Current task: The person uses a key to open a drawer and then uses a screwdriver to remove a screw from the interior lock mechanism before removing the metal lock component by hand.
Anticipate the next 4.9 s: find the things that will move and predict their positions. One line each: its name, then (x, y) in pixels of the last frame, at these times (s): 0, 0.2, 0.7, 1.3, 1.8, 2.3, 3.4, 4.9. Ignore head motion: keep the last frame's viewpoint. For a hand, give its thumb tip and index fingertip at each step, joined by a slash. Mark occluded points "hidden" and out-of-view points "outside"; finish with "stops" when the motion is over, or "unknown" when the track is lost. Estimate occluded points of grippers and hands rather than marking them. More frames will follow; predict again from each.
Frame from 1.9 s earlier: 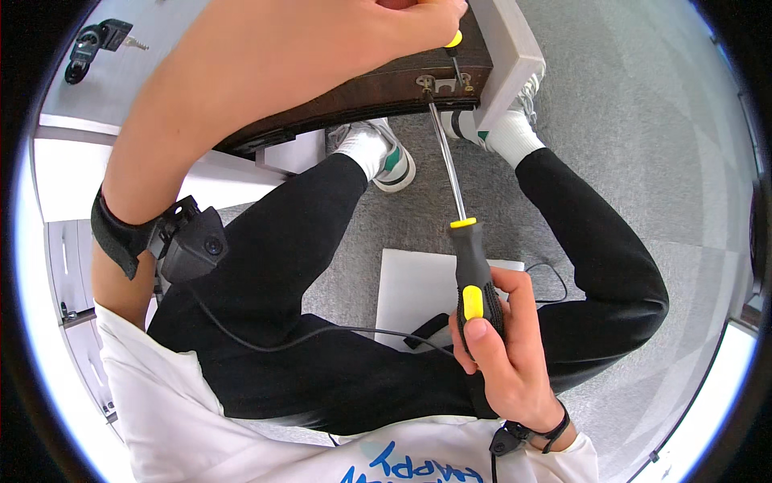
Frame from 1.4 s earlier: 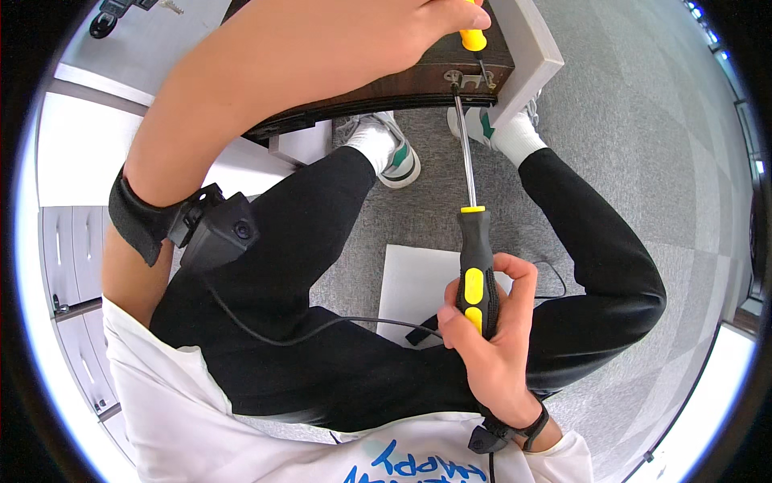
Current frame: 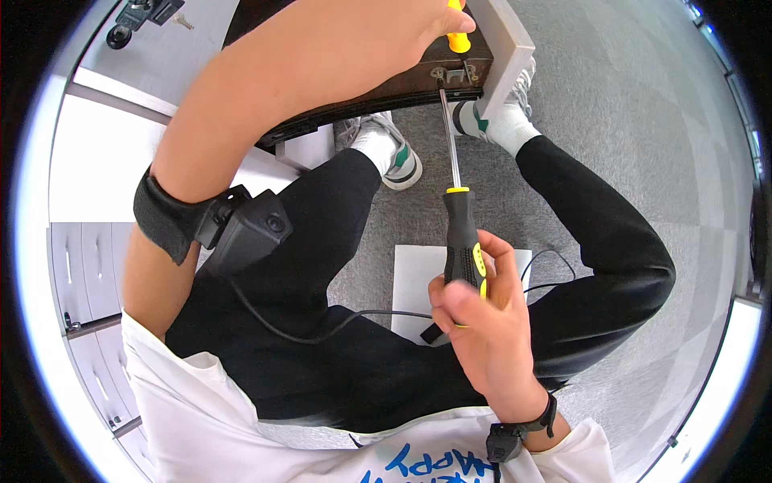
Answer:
large black and yellow screwdriver: (460, 215) (465, 213) (462, 211) (452, 211) (455, 213) (456, 210) (469, 209) (472, 199)
left hand: (465, 18)/outside (465, 18)/(432, 1) (478, 15)/outside (449, 18)/(412, 1) (462, 16)/outside (479, 23)/outside (470, 21)/(429, 5) (469, 21)/(427, 4)
right hand: (454, 272)/(467, 238) (441, 285)/(474, 248) (443, 300)/(479, 254) (429, 304)/(452, 258) (499, 272)/(450, 245) (469, 267)/(453, 262) (455, 275)/(501, 226) (469, 231)/(493, 205)

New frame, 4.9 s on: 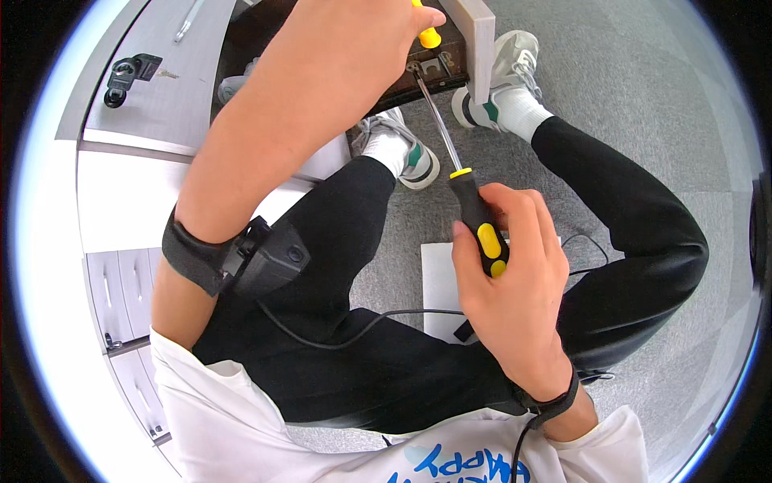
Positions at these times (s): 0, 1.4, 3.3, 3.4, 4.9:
large black and yellow screwdriver: (468, 193) (448, 200) (474, 198) (478, 199) (457, 202)
left hand: (427, 14)/(382, 8) (423, 17)/(379, 11) (416, 16)/(373, 14) (417, 17)/(373, 16) (426, 33)/(386, 19)
right hand: (470, 226)/(489, 197) (421, 287)/(467, 229) (519, 265)/(483, 250) (517, 265)/(492, 245) (456, 282)/(490, 229)

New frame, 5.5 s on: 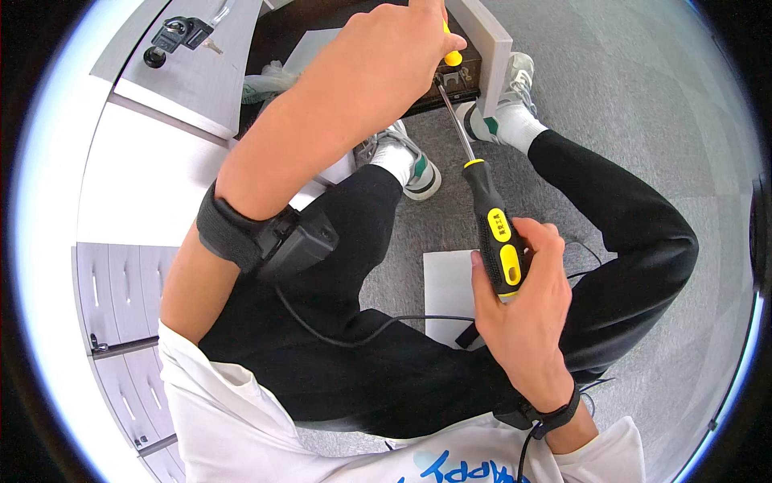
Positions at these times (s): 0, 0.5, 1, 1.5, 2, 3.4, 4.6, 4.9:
small yellow screwdriver: (451, 54) (441, 53) (341, 3) hidden hidden hidden hidden hidden
left hand: (448, 43)/(413, 31) (439, 43)/(404, 31) (363, 17)/(367, 10) (400, 92)/(381, 76) (385, 93)/(384, 78) (420, 85)/(392, 77) (425, 86)/(399, 72) (428, 86)/(400, 71)
right hand: (470, 269)/(517, 220) (488, 239)/(489, 249) (456, 265)/(497, 219) (467, 248)/(503, 199) (486, 228)/(492, 207) (484, 209)/(499, 180) (481, 221)/(499, 178) (475, 210)/(504, 171)

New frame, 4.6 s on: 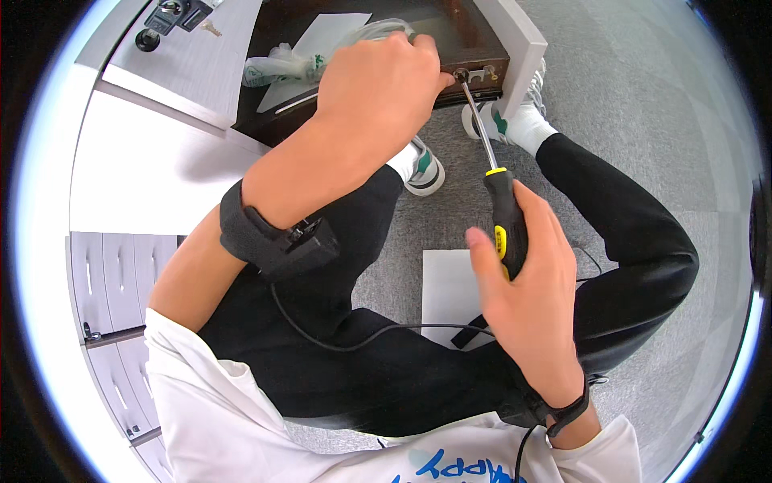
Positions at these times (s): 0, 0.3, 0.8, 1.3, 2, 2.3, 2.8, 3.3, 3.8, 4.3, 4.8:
large black and yellow screwdriver: (501, 193) (500, 191) (500, 182) (511, 187) (553, 215) (553, 204) (544, 195) (549, 198) (546, 201) stops
small yellow screwdriver: hidden hidden hidden hidden hidden hidden (440, 61) (433, 61) (448, 64) (461, 66) hidden
left hand: (438, 79)/(411, 62) (442, 79)/(412, 61) (438, 76)/(407, 64) (438, 75)/(407, 64) (471, 80)/(442, 47) (473, 79)/(450, 48) (451, 78)/(444, 47) (450, 73)/(444, 48) (476, 82)/(451, 52) stops
right hand: (491, 229)/(513, 184) (486, 217)/(519, 177) (497, 198)/(497, 197) (531, 177)/(489, 191) (546, 252)/(549, 213) (551, 244)/(552, 200) (548, 236)/(544, 189) (553, 234)/(549, 188) (548, 239)/(547, 194) (557, 226)/(519, 203) (540, 296)/(580, 208)

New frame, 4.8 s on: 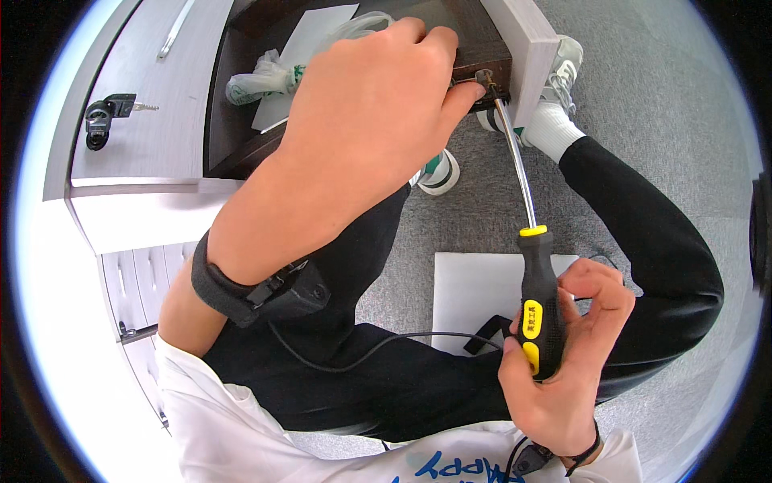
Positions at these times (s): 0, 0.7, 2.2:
large black and yellow screwdriver: (536, 250) (542, 239) (539, 235)
left hand: (462, 87)/(429, 60) (452, 115)/(422, 61) (563, 250)/(546, 234)
right hand: (518, 348)/(574, 268) (526, 333)/(580, 279) (531, 354)/(577, 302)

